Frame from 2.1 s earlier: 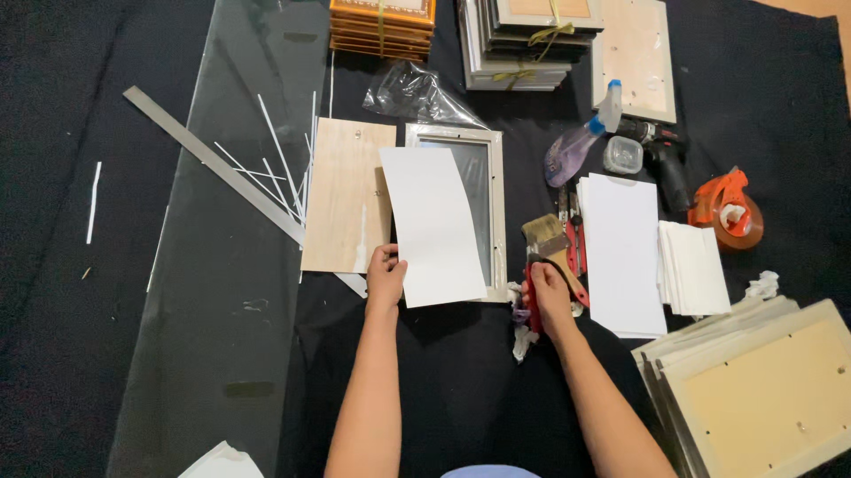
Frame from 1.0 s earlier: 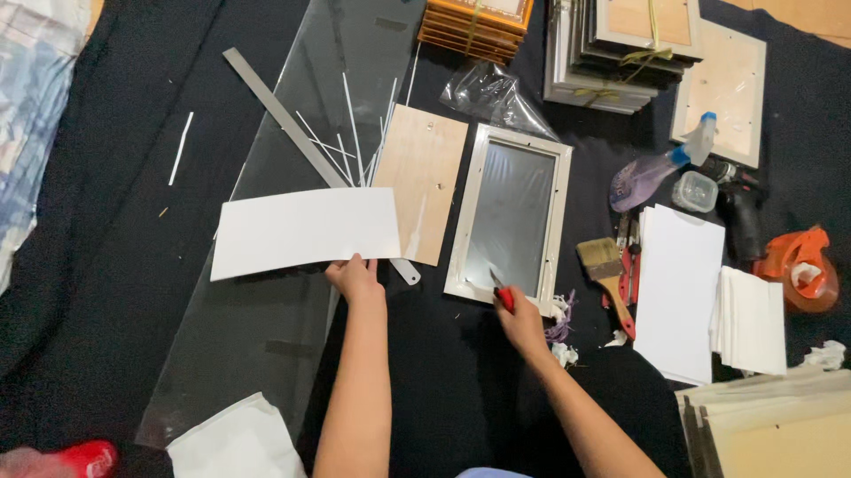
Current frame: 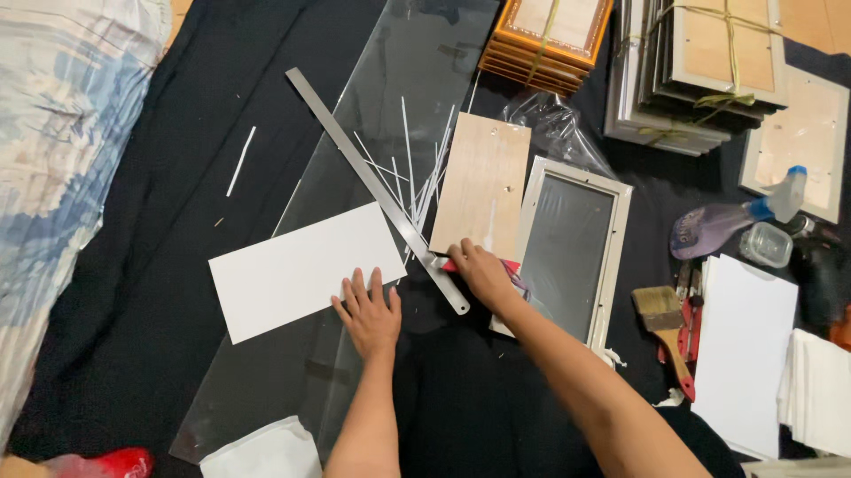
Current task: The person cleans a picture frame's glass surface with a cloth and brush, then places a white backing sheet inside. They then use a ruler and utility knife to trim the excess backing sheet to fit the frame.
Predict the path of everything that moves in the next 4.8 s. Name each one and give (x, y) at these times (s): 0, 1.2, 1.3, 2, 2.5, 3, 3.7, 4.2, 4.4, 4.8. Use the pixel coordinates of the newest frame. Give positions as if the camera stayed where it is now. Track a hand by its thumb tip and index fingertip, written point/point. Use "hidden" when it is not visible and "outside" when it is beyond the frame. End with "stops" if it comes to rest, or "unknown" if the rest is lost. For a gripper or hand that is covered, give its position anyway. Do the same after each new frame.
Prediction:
white backing sheet: (307, 271) (297, 286) (299, 285) (305, 282) stops
red utility knife: (455, 266) (438, 284) (439, 285) (436, 291) (432, 302) stops
long metal ruler: (378, 190) (369, 190) (368, 192) (366, 196) (351, 200) stops
left hand: (391, 290)/(376, 270) (391, 289)/(369, 264) (392, 288)/(369, 263) (362, 239)/(348, 221) (377, 234)/(363, 214) stops
right hand: (463, 266)/(452, 251) (434, 292)/(432, 255) (434, 294)/(433, 258) (435, 301)/(432, 263) (431, 313)/(424, 277) stops

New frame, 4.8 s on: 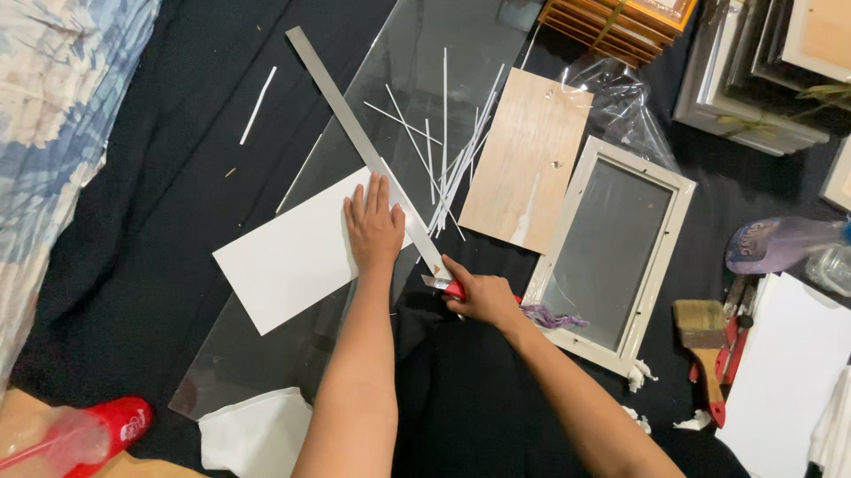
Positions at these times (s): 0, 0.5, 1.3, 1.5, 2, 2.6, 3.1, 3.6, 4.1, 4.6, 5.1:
left hand: (395, 207)/(383, 178) (397, 206)/(384, 179) (397, 207)/(384, 178) (396, 207)/(384, 178) (397, 206)/(384, 177) (397, 207)/(384, 178) (397, 207)/(384, 178) (397, 207)/(384, 178) (397, 206)/(384, 178) (412, 231)/(383, 181) (410, 228)/(383, 178)

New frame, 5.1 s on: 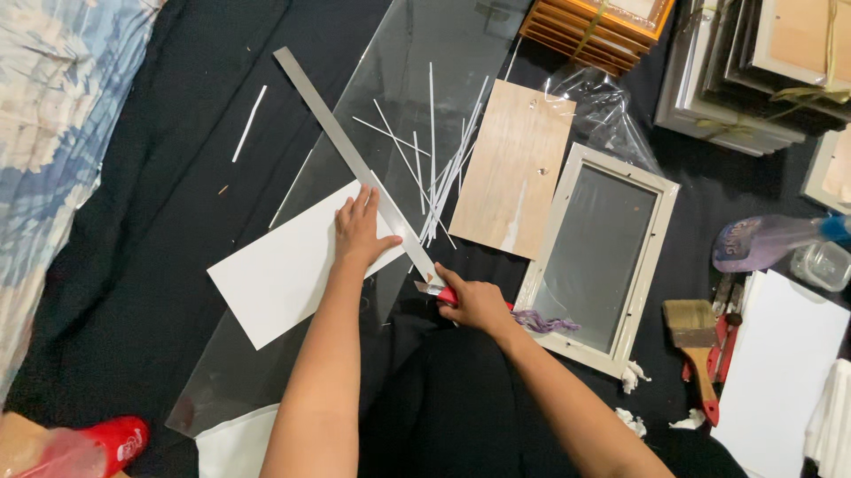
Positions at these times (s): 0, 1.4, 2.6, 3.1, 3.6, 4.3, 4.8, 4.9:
red utility knife: (447, 295) (384, 180) (396, 210) (417, 220) (382, 179) (413, 234) (421, 247) (422, 248)
left hand: (402, 239)/(375, 190) (402, 241)/(371, 187) (376, 242)/(369, 189) (401, 243)/(371, 188) stops
right hand: (443, 311)/(440, 270) (381, 188)/(392, 188) (394, 224)/(404, 222) (412, 229)/(424, 229) (378, 186)/(393, 187) (409, 246)/(419, 244) (420, 256)/(427, 255) (420, 260)/(429, 259)

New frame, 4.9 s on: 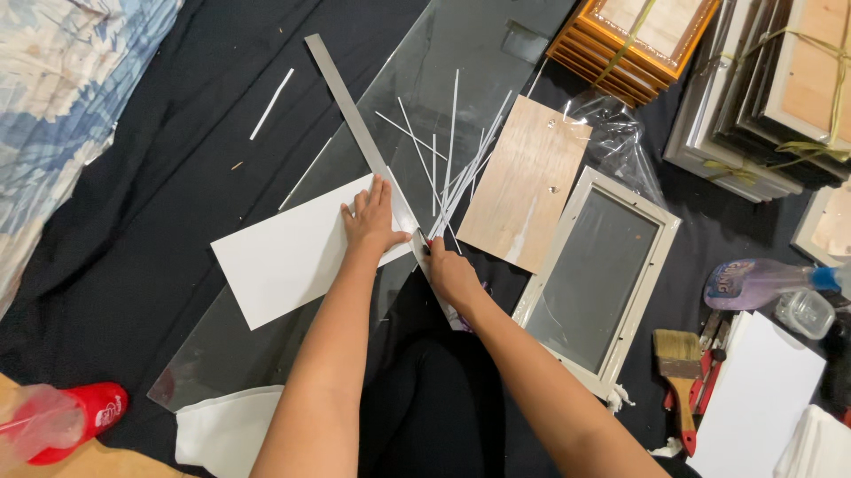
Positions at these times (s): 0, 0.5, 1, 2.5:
red utility knife: (429, 247) (436, 258) (442, 271) (468, 251)
right hand: (426, 258)/(435, 258) (436, 272)/(442, 269) (439, 282)/(449, 281) (468, 280)/(478, 249)

